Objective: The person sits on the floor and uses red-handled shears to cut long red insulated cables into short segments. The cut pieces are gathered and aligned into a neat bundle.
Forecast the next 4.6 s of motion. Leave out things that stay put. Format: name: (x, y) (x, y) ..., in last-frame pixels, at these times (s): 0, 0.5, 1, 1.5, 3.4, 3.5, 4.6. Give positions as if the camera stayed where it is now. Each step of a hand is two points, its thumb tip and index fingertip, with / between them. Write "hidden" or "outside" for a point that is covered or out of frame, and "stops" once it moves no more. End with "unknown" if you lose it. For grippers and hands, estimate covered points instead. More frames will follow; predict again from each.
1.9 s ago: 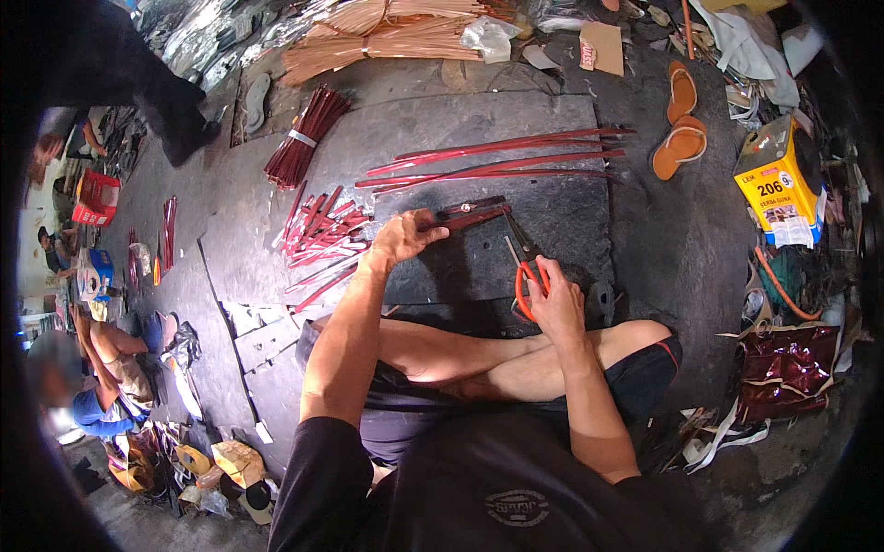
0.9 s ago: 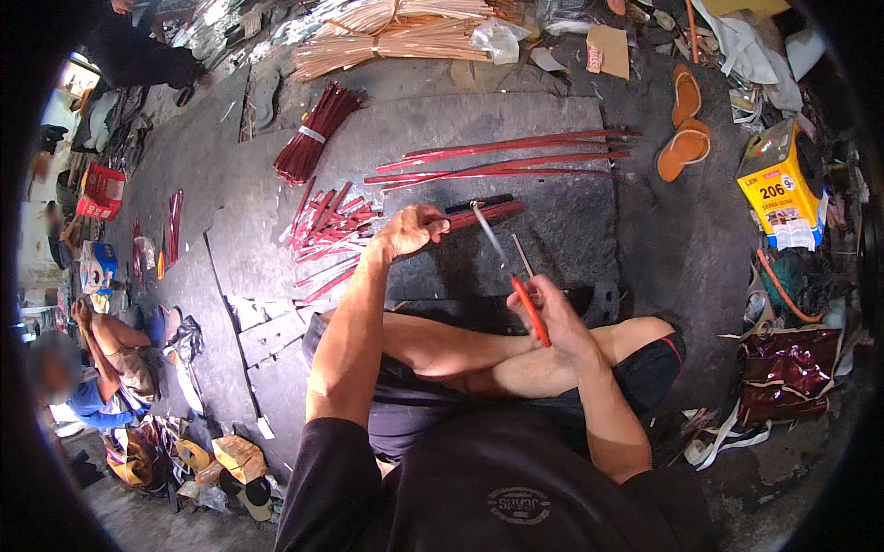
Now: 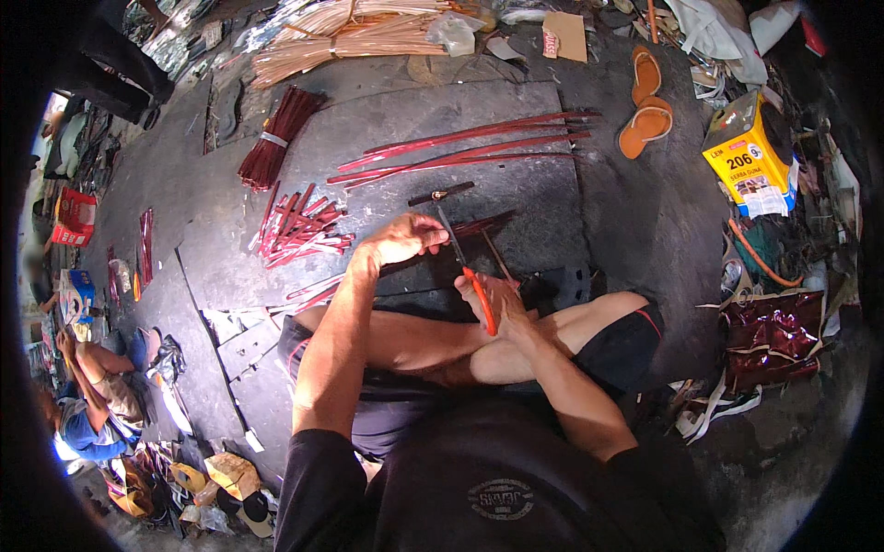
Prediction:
red-handled shears: (466, 266) (496, 232) (507, 218) (508, 208) (519, 237) (517, 239) (504, 239)
bunch of long red strips: (394, 255) (402, 262) (414, 257) (435, 249) (390, 235) (390, 236) (398, 219)
left hand: (449, 236)/(445, 244) (464, 239)/(468, 242) (450, 221)/(462, 208) (459, 232)/(475, 214) (445, 206)/(437, 203) (444, 207)/(437, 204) (403, 220)/(401, 218)
right hand: (452, 284)/(470, 298) (475, 252)/(482, 257) (481, 243)/(483, 236) (478, 236)/(478, 229) (523, 254)/(537, 234) (521, 257)/(534, 236) (512, 259)/(523, 243)

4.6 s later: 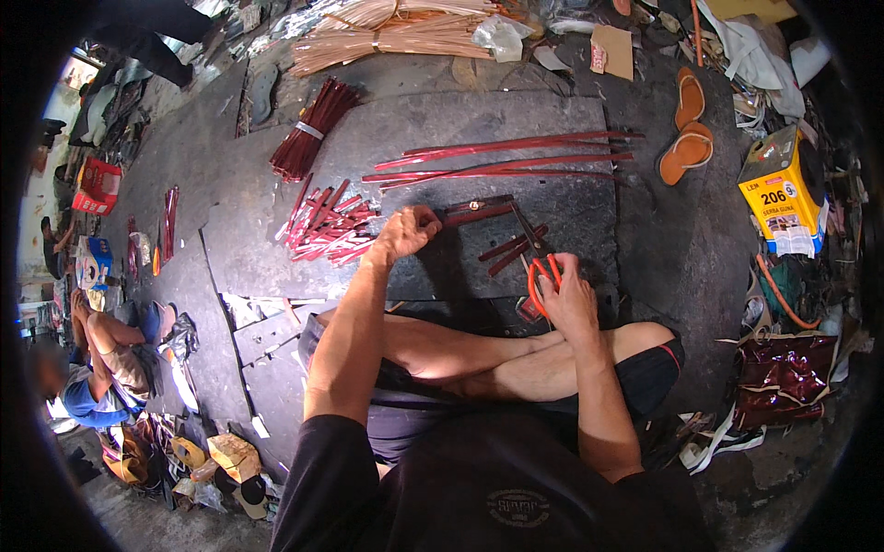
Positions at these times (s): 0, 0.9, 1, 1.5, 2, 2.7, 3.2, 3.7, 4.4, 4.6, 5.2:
red-handled shears: (537, 255) (499, 284) (497, 284) (533, 264) (566, 255) (533, 264) (530, 265) (524, 266) (462, 272) (461, 272) (562, 252)
bunch of long red strips: (431, 224) (476, 246) (449, 256) (479, 284) (454, 226) (448, 229) (450, 219) (441, 222) (470, 226) (471, 232) (525, 247)
left hand: (436, 225)/(433, 222) (484, 246)/(478, 253) (481, 250)/(475, 252) (508, 287)/(508, 275) (488, 218)/(483, 215) (486, 219)/(470, 212) (434, 225)/(429, 220) (425, 222)/(426, 220) (448, 230)/(443, 236) (446, 236)/(440, 242) (524, 234)/(527, 230)
right hand: (543, 276)/(555, 261) (493, 290)/(494, 308) (493, 289)/(496, 319) (516, 283)/(515, 292) (555, 272)/(565, 268) (533, 281)/(544, 276) (534, 281)/(544, 280) (529, 282)/(541, 280) (457, 273)/(467, 298) (456, 275)/(466, 305) (535, 275)/(541, 254)

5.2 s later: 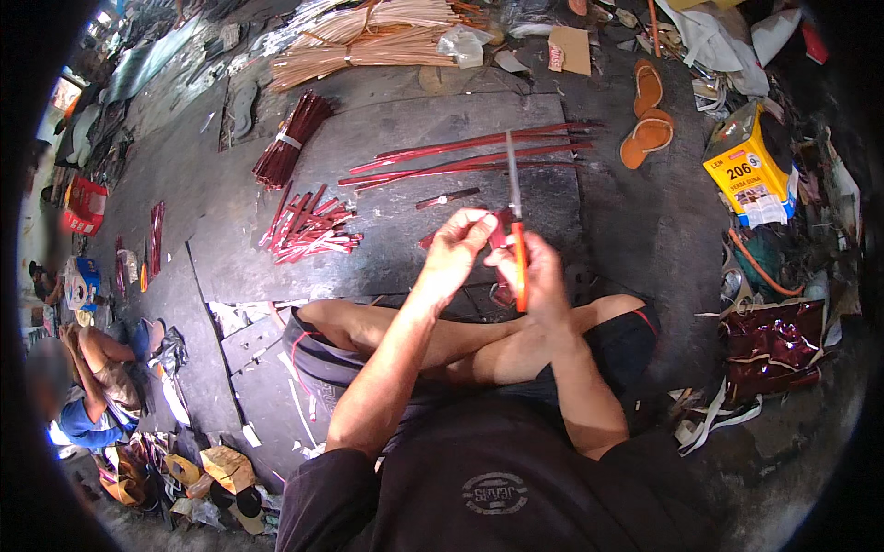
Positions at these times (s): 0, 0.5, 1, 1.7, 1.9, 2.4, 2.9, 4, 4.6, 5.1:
red-handled shears: (518, 225) (669, 321) (662, 340) (678, 345) (678, 345) (678, 345) (678, 345) hidden (665, 340) (664, 335)
bunch of long red strips: (486, 229) (474, 236) (320, 205) (303, 229) stops
bunch of long red strips: (466, 164) (466, 164) (466, 164) (489, 164) (507, 147) (499, 166) (553, 210) (84, 267) (372, 261) (376, 273)
left hand: (487, 220)/(491, 218) (475, 254)/(480, 216) (333, 217)/(335, 184) (398, 184)/(402, 173) (407, 170)/(407, 161) (441, 170)/(453, 140) (515, 144)/(522, 119) (82, 148)/(97, 157) (461, 244)/(458, 241) (458, 236)/(458, 241)
right hand: (500, 257)/(505, 238) (669, 317)/(665, 323) (657, 340)/(659, 340) (669, 285)/(680, 275) (525, 218)/(516, 211) (504, 191)/(474, 197) (618, 158)/(607, 131) (665, 280)/(663, 280) (659, 342)/(655, 336) (661, 346)/(654, 345)

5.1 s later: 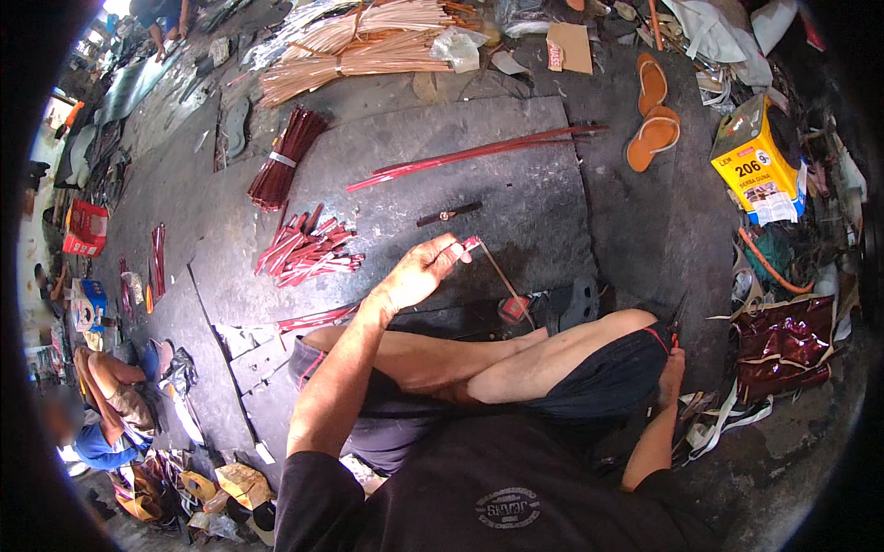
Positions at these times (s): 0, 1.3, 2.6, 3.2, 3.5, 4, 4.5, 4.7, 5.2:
red-handled shears: (675, 335) (513, 225) (609, 220) (555, 216) (506, 227) (547, 218) (544, 224) (550, 219) (541, 239)
bunch of long red strips: (380, 297) (393, 291) (370, 298) (384, 282) (384, 292) (413, 263) (404, 297) (409, 303) (433, 302)
left hand: (463, 254)/(463, 258) (454, 233)/(464, 246) (220, 314)/(231, 310) (460, 253)/(455, 233) (473, 252)/(470, 241) (482, 315)/(477, 306) (492, 298)/(479, 283) (496, 283)/(479, 269) (466, 248)/(468, 224)
right hand: (672, 348)/(666, 347) (483, 246)/(483, 248) (579, 225)/(573, 218) (532, 230)/(533, 236) (495, 252)/(495, 246) (518, 234)/(518, 232) (517, 249)/(514, 250) (520, 255)/(509, 246) (501, 282)/(499, 278)

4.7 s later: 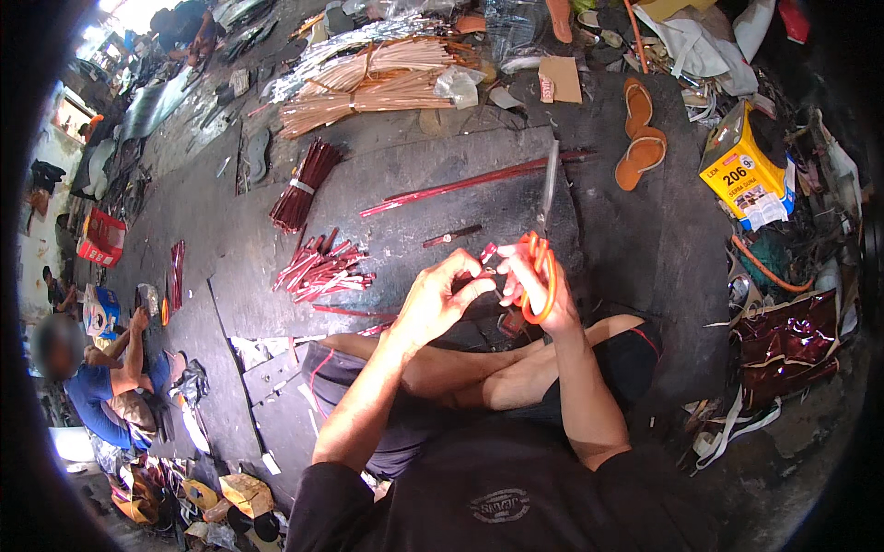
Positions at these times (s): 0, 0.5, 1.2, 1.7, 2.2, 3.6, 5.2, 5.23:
red-handled shears: (541, 235) (532, 252) (533, 243) (514, 255) (469, 267) (535, 267) (489, 311) (481, 316)
bunch of long red strips: (414, 306) (435, 302) (421, 295) (416, 304) (359, 302) (393, 283) (395, 275) (395, 274)
left hand: (492, 290)/(477, 278) (463, 257)/(466, 238) (482, 277)/(488, 265) (483, 289)/(471, 282) (365, 298)/(352, 267) (471, 241)/(464, 245) (415, 262)/(414, 263) (417, 262)/(415, 264)
right hand: (513, 264)/(504, 258) (494, 285)/(493, 283) (490, 270)/(494, 262) (503, 265)/(504, 259) (446, 279)/(450, 277) (531, 284)/(545, 268) (496, 315)/(498, 322) (492, 320)/(489, 333)

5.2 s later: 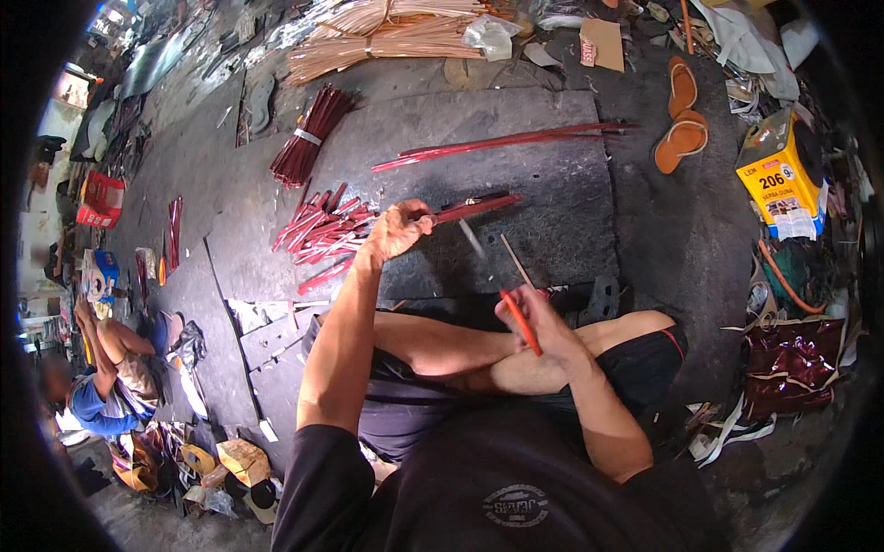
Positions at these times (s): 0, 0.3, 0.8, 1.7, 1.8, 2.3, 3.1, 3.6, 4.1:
red-handled shears: (503, 290) (489, 276) (496, 289) (551, 246) (546, 249) (524, 253) (530, 252) (492, 273) (501, 287)
bunch of long red strips: (407, 232) (427, 237) (404, 274) (425, 236) (425, 233) (424, 231) (430, 224) (466, 228) (440, 258)
left hand: (433, 220)/(430, 222) (457, 228)/(461, 231) (480, 251)/(479, 255) (487, 211)/(478, 210) (491, 205)/(483, 205) (486, 208)/(473, 202) (435, 222)/(432, 221) (475, 228)/(470, 232) (477, 250)/(474, 252)
right hand: (515, 297)/(509, 308) (490, 288)/(486, 307) (485, 300)/(502, 318) (546, 265)/(558, 261) (545, 269)/(560, 262) (528, 268)/(540, 266) (530, 270)/(539, 270) (492, 284)/(489, 299) (496, 293)/(504, 312)

